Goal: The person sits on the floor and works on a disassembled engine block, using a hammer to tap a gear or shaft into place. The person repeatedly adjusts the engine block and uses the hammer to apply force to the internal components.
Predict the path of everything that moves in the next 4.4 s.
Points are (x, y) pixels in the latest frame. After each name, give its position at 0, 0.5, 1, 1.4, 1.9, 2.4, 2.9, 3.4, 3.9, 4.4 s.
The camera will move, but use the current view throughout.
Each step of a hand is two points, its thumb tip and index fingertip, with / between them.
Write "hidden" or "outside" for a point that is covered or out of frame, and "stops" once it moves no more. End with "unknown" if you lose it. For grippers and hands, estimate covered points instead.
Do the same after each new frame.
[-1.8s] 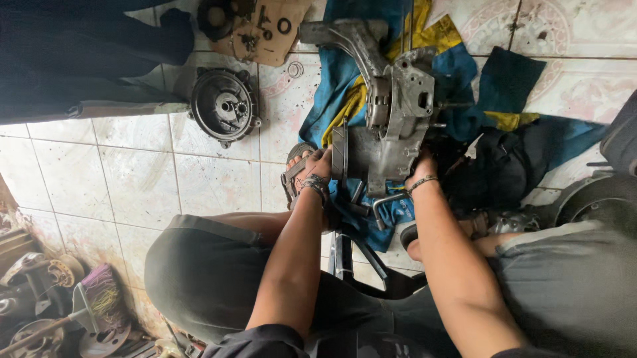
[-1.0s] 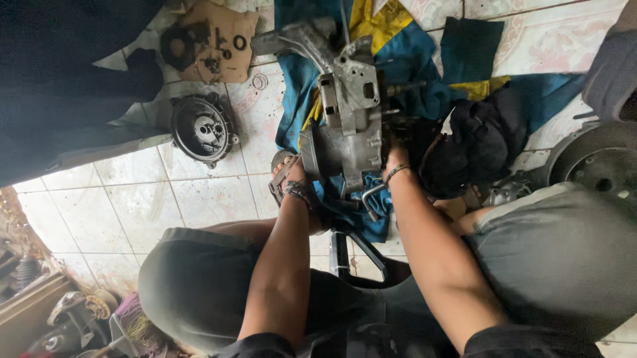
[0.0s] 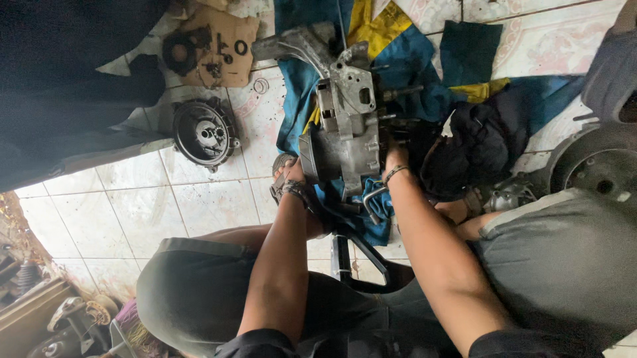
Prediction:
left hand: (300, 150)/(293, 160) (312, 169)/(308, 161) (301, 150)/(294, 158) (299, 150)/(294, 161) (303, 166)/(303, 161) (302, 170)/(303, 166) (302, 166)/(304, 162) (312, 174)/(309, 161) (308, 167)/(305, 160) (301, 157)/(297, 160)
right hand: (378, 132)/(384, 139) (376, 136)/(380, 141) (378, 141)/(378, 146) (381, 150)/(379, 155) (365, 130)/(376, 138) (369, 134)/(373, 143) (375, 128)/(370, 131) (379, 138)/(379, 142) (373, 137)/(376, 143) (397, 133)/(391, 138)

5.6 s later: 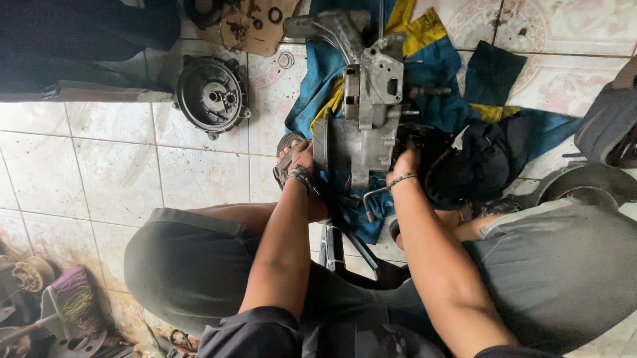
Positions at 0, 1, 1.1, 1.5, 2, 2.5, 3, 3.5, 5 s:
grey metal engine block: (366, 107) (345, 105) (350, 105) (333, 109) (329, 115) (325, 119) (315, 118) (315, 117) (307, 124)
dark gear on a shaft: (406, 144) (380, 151) (378, 151) (369, 149) (363, 153) (358, 156) (348, 159) (347, 159) (340, 157)
left hand: (317, 137)/(311, 141) (271, 112)/(260, 113) (301, 70)/(277, 49) (349, 95)/(302, 74) (332, 91)/(295, 81) (319, 98)/(286, 90) (302, 101)/(275, 92) (302, 102)/(277, 90) (285, 100)/(265, 89)
right hand: (407, 133)/(406, 134) (392, 138)/(386, 140) (401, 143)/(392, 138) (394, 147)/(385, 146) (387, 151)/(377, 150) (370, 140)/(372, 145) (358, 170)/(371, 162) (356, 165)/(374, 167) (334, 177)/(352, 143)

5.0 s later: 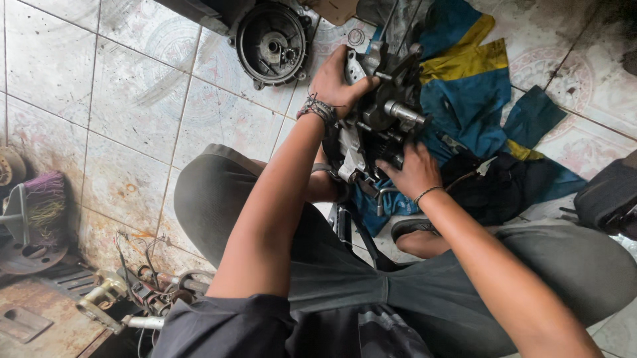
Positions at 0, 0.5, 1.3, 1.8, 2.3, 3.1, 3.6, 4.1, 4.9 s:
steel hammer: hidden hidden hidden hidden hidden (383, 180) (400, 178) (418, 176) (509, 205)
dark gear on a shaft: (389, 152) (389, 154) (384, 157) (388, 153) (386, 156) (381, 164) stops
left hand: (379, 83)/(356, 65) (378, 83)/(353, 69) (372, 83)/(349, 59) (378, 82)/(352, 67) (379, 84)/(353, 67) (366, 83)/(335, 44) (373, 84)/(355, 56) (363, 85)/(337, 50) (376, 89)/(349, 63)
right hand: (379, 169)/(404, 143) (378, 169)/(405, 147) (377, 185)/(406, 134) (376, 171)/(407, 148) (375, 172)/(412, 139) (404, 183)/(407, 182) (369, 180)/(368, 167) (391, 192)/(392, 191) (557, 205)/(511, 216)

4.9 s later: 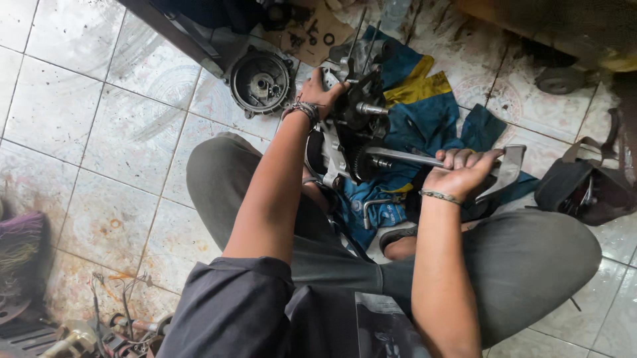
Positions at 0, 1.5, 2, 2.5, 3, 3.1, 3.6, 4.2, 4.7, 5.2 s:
grey metal engine block: (350, 114) (347, 116) (343, 115) (338, 114) stops
steel hammer: (468, 166) (455, 168) (467, 172) (459, 165) (441, 160) (444, 162) (424, 170) (411, 174) (431, 180) (445, 179)
left hand: (349, 89)/(326, 77) (340, 88)/(321, 79) (328, 85)/(303, 63) (319, 86)/(300, 68) stops
right hand: (503, 158)/(472, 175) (478, 158)/(452, 180) (497, 167)/(466, 183) (489, 159)/(460, 178) (466, 151)/(438, 171) (470, 153)/(442, 172) (448, 157)/(419, 179) (431, 164)/(410, 182) (456, 167)/(434, 188) (467, 169)/(445, 186)

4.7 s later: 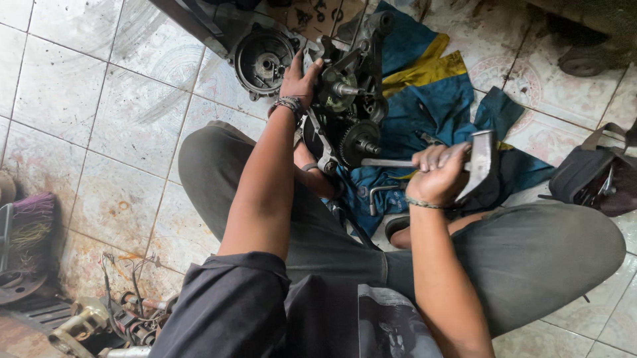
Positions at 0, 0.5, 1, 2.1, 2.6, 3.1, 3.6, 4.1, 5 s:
steel hammer: (442, 164) (458, 163) (461, 150) (422, 161) (425, 162) (466, 150) (435, 145) (410, 158) (413, 178)
right hand: (469, 150)/(444, 172) (481, 153)/(456, 171) (485, 143)/(456, 164) (446, 153)/(421, 173) (452, 149)/(426, 170) (498, 144)/(468, 163) (462, 136)/(433, 160) (431, 149)/(412, 168) (398, 168)/(408, 173)

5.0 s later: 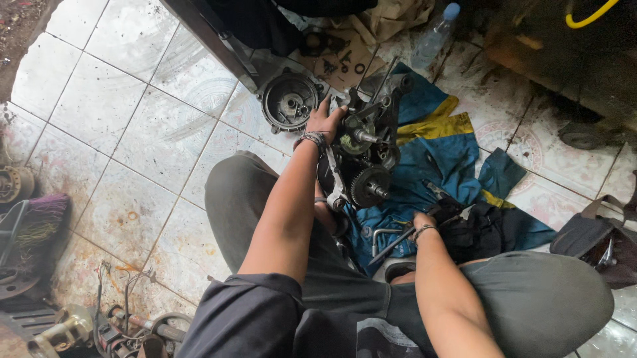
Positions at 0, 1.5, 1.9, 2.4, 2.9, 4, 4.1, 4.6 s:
steel hammer: (418, 225) (381, 243) stops
right hand: (405, 213)/(413, 220) (356, 204)/(384, 173) (353, 200)/(384, 172) (354, 199)/(382, 171) (353, 195)/(387, 167) (359, 204)/(386, 175) (360, 205)/(387, 176) (366, 197)/(384, 196)

